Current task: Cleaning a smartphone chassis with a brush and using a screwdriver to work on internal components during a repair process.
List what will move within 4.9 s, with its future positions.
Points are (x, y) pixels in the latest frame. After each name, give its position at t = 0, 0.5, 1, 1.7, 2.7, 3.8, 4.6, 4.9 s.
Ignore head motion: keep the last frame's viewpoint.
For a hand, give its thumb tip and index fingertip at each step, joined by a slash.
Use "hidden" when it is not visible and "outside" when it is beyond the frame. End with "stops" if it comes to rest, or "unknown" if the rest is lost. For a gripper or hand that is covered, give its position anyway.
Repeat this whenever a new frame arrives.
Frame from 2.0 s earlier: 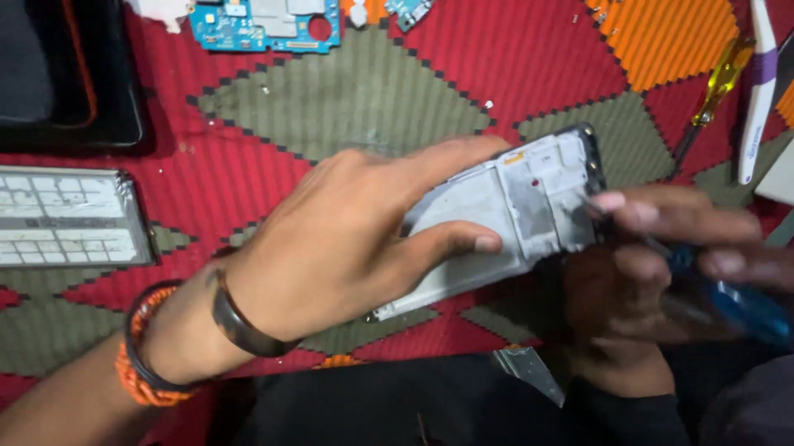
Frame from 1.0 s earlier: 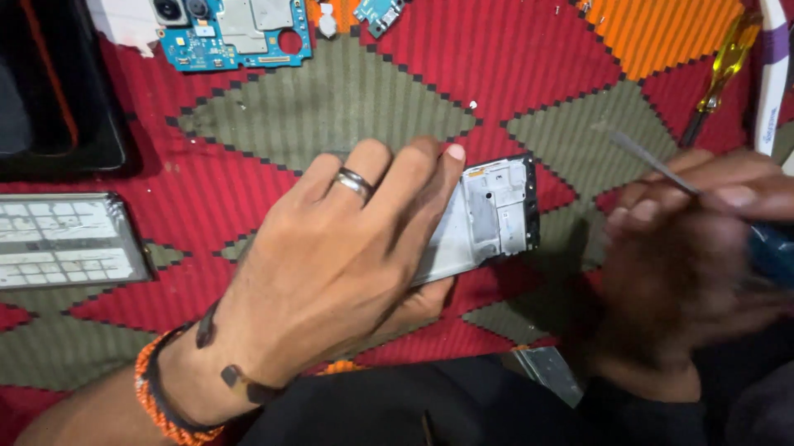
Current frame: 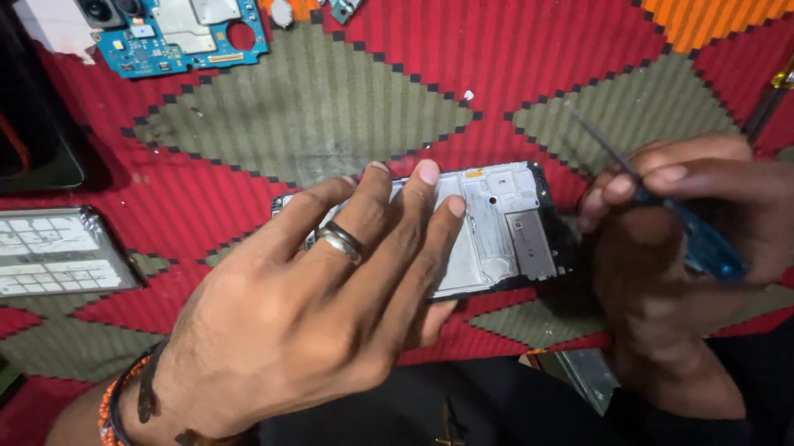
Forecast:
silver smartphone chassis: (416, 240) (420, 236) (414, 239) (400, 256) (383, 261) (380, 263) stops
blue-handled screwdriver: (670, 208) (662, 207) (657, 206) (688, 144) stops
yellow-handled screwdriver: (779, 87) (779, 87) (779, 87) (779, 87) (778, 94) outside outside outside
left hand: (458, 312)/(448, 199) (464, 306)/(451, 196) (454, 295)/(445, 200) (400, 273)/(421, 221) (421, 292)/(394, 229) (418, 288)/(398, 212) (409, 281)/(394, 211) (400, 272)/(397, 209)
right hand: (639, 198)/(669, 188) (645, 192)/(616, 180) (618, 190)/(594, 203) (735, 126)/(785, 127) (786, 115)/(782, 120) (776, 104)/(777, 112) outside outside

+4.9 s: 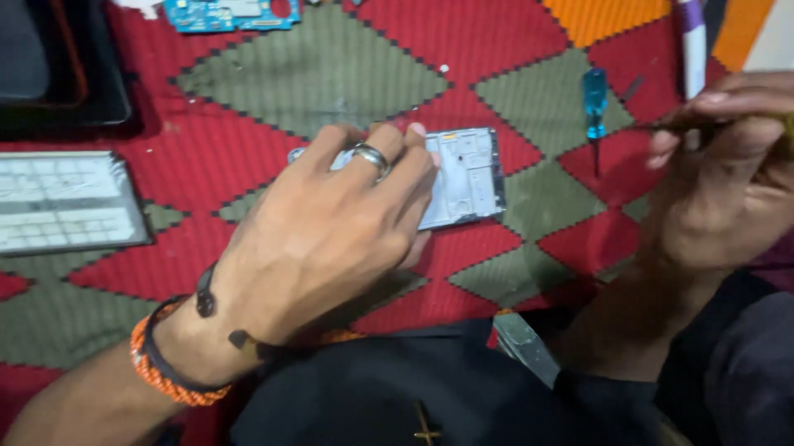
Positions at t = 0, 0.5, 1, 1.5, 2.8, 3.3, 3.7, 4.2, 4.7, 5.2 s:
silver smartphone chassis: (399, 186) (411, 179) (403, 167) (400, 166) (397, 168) (390, 165) stops
yellow-handled screwdriver: (732, 123) (552, 139) (541, 162) (528, 184) (547, 169) (541, 115) (545, 175) (520, 193) (510, 188) (505, 194)
left hand: (419, 185)/(413, 138) (442, 209)/(419, 148) (428, 173)/(420, 134) (426, 173)/(421, 127) (416, 176)/(421, 134) (402, 163)/(413, 126) (404, 185)/(409, 126) (394, 175)/(407, 133) (402, 172)/(409, 130) (403, 178)/(411, 131)
right hand: (759, 120)/(709, 109) (524, 141)/(543, 128) (522, 151)/(521, 156) (506, 185)/(511, 180) (526, 170)/(535, 169) (517, 114)/(517, 127) (512, 163)/(510, 165) (501, 199)/(502, 188) (497, 210)/(502, 190) (503, 230)/(494, 194)

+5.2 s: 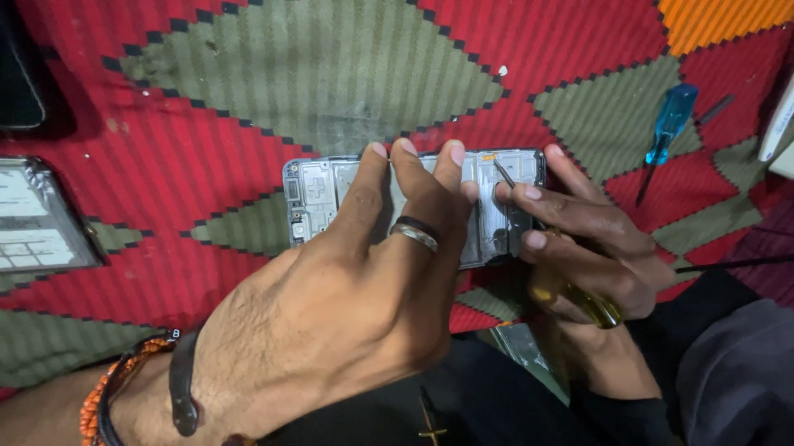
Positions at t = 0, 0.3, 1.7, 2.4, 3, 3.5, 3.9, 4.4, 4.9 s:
silver smartphone chassis: (416, 213) (419, 215) (415, 212) (423, 198) (454, 196) (473, 206) (465, 198) (488, 202) (488, 201)
yellow-handled screwdriver: (558, 258) (566, 257) (717, 152) (680, 147) (706, 154) (720, 181) (700, 136) (694, 121) (700, 140)
left hand: (435, 232)/(453, 167) (447, 230)/(451, 164) (454, 221)/(448, 197) (453, 176)/(476, 134) (473, 199)/(503, 150) (487, 209)/(514, 167) (481, 205)/(508, 155) (502, 219)/(526, 173) (499, 212)/(527, 171)
right hand: (546, 300)/(538, 244) (545, 249)/(533, 236) (710, 148)/(686, 136) (659, 145)/(649, 129) (679, 162)/(661, 139) (692, 196)/(660, 169) (678, 139)/(660, 132) (676, 138)/(629, 128) (678, 154)/(644, 155)

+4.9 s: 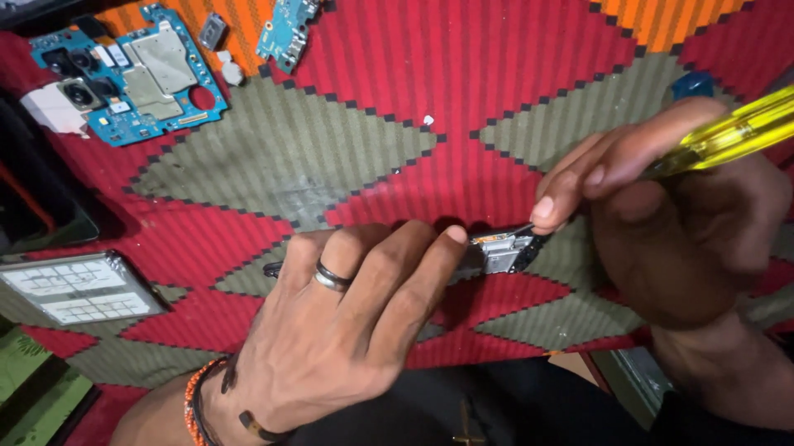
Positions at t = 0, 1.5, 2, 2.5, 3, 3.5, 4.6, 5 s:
silver smartphone chassis: (406, 260) (412, 280) (415, 287) (412, 288) (409, 279) (408, 273) stops
yellow-handled screwdriver: (664, 165) (707, 233) (710, 268) (689, 348) (684, 218) (669, 210) (676, 223) (679, 231)
left hand: (417, 270)/(450, 224) (454, 301)/(464, 267) (457, 309)/(467, 282) (468, 297)/(466, 299) (454, 303)/(466, 272) (453, 297)/(464, 265) stops
right hand: (626, 188)/(607, 184) (669, 261)/(629, 252) (662, 297)/(632, 285) (670, 352)/(635, 322) (624, 250)/(601, 240) (633, 224)/(609, 225) (646, 244)/(612, 241) (647, 246)/(623, 239)

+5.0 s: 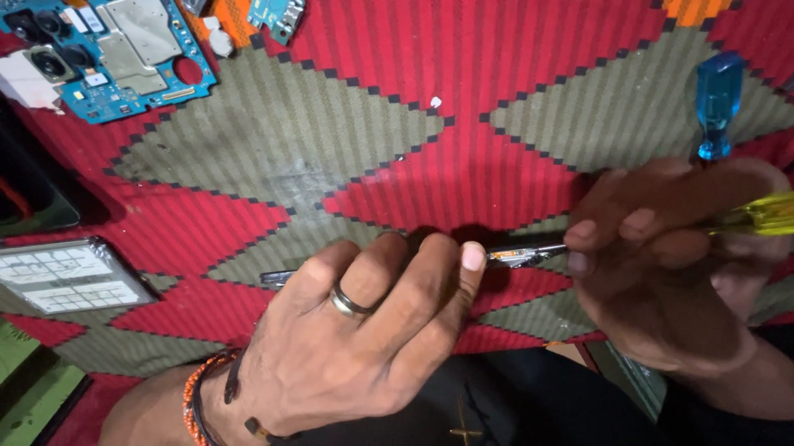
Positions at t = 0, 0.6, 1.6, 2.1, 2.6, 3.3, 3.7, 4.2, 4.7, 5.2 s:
silver smartphone chassis: (413, 265) (416, 266) (418, 281) (419, 283) (421, 279) (423, 281) (425, 284) (425, 280) (397, 260) (395, 254)
yellow-handled screwdriver: (707, 227) (715, 220) (733, 253) (744, 263) (734, 249) (714, 220) (701, 210) (760, 179) (711, 345) (702, 284)
left hand: (461, 291)/(472, 256) (463, 291)/(472, 254) (479, 289)/(471, 287) (483, 290)/(476, 298) (480, 291)/(479, 284) (477, 298)/(482, 282) (480, 297)/(481, 291) (479, 298)/(486, 280) (434, 265)/(460, 230) (434, 256)/(456, 225)
right hand: (672, 242)/(642, 233) (695, 232)/(640, 227) (696, 268)/(650, 268) (692, 308)/(648, 282) (677, 290)/(647, 271) (684, 257)/(626, 249) (672, 233)/(626, 247) (781, 275)/(722, 239) (612, 268)/(592, 248) (645, 255)/(722, 218)

